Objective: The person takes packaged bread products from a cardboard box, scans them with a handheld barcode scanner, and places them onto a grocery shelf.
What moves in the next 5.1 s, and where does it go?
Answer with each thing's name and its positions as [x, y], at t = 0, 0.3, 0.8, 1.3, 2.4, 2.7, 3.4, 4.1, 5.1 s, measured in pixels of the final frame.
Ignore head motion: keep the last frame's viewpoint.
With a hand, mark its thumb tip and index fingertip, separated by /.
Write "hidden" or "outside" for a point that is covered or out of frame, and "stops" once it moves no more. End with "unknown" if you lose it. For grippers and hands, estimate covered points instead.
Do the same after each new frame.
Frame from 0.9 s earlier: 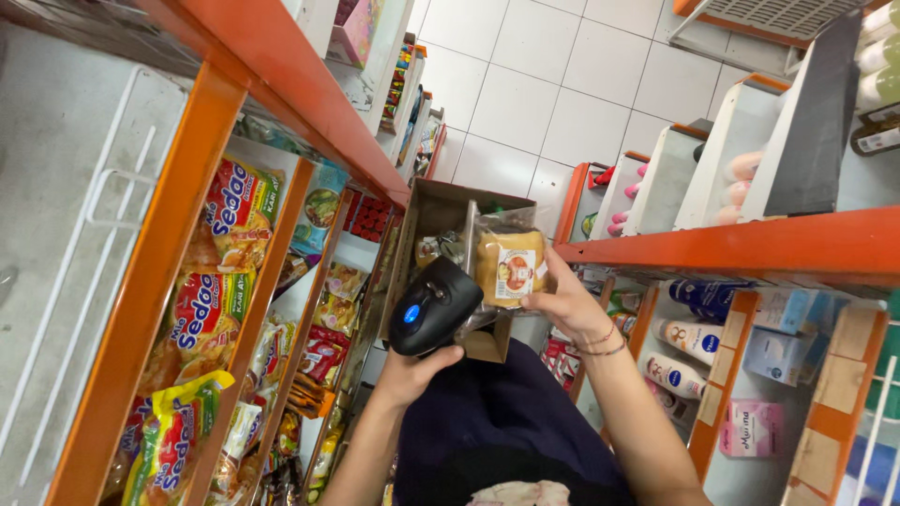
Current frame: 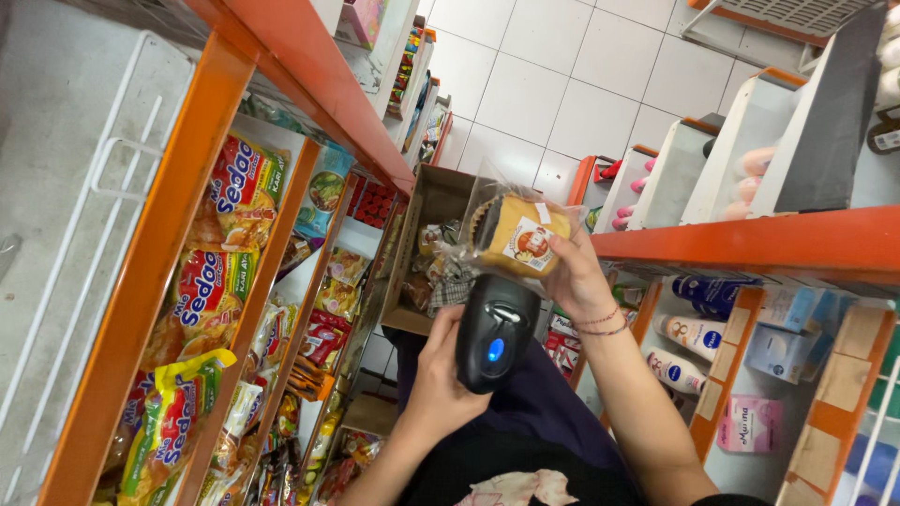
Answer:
black handheld barcode scanner: [496, 332] [504, 324] [497, 320] [445, 242] hidden hidden hidden hidden hidden
wrapped yellow bun with chocolate end and patterned liner: [522, 236] [518, 225] [518, 222] [568, 232] [420, 297] [278, 431] outside outside outside
left hand: [496, 365]/[491, 322] [499, 362]/[484, 309] [501, 358]/[488, 312] [456, 271]/[436, 245] [378, 337]/[357, 282] [260, 488]/[195, 405] outside outside outside
right hand: [551, 237]/[538, 200] [539, 230]/[544, 198] [540, 225]/[545, 198] [586, 235]/[593, 213] [477, 361]/[474, 257] outside/[340, 350] outside outside outside

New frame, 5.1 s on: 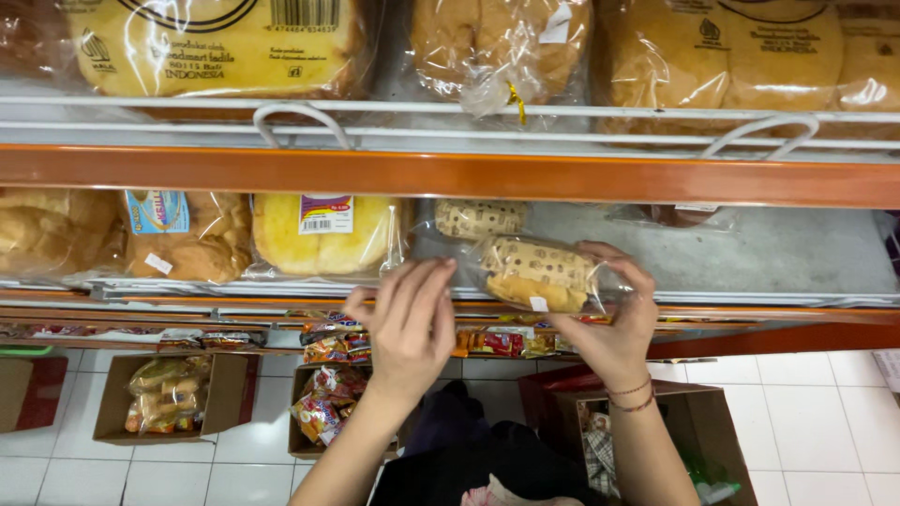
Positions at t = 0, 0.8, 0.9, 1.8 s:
wrapped yellow bun with chocolate end and patterned liner: [539, 274] [600, 282] [602, 283] [489, 251]
wrapped yellow bun with chocolate end and patterned liner: [480, 216] [495, 226] [502, 232] [485, 204]
left hand: [445, 286]/[446, 262] [441, 245]/[438, 243] [438, 236]/[437, 233] [465, 288]/[420, 237]
right hand: [541, 303]/[604, 256] [600, 306]/[680, 291] [600, 307]/[680, 292] [493, 282]/[559, 216]

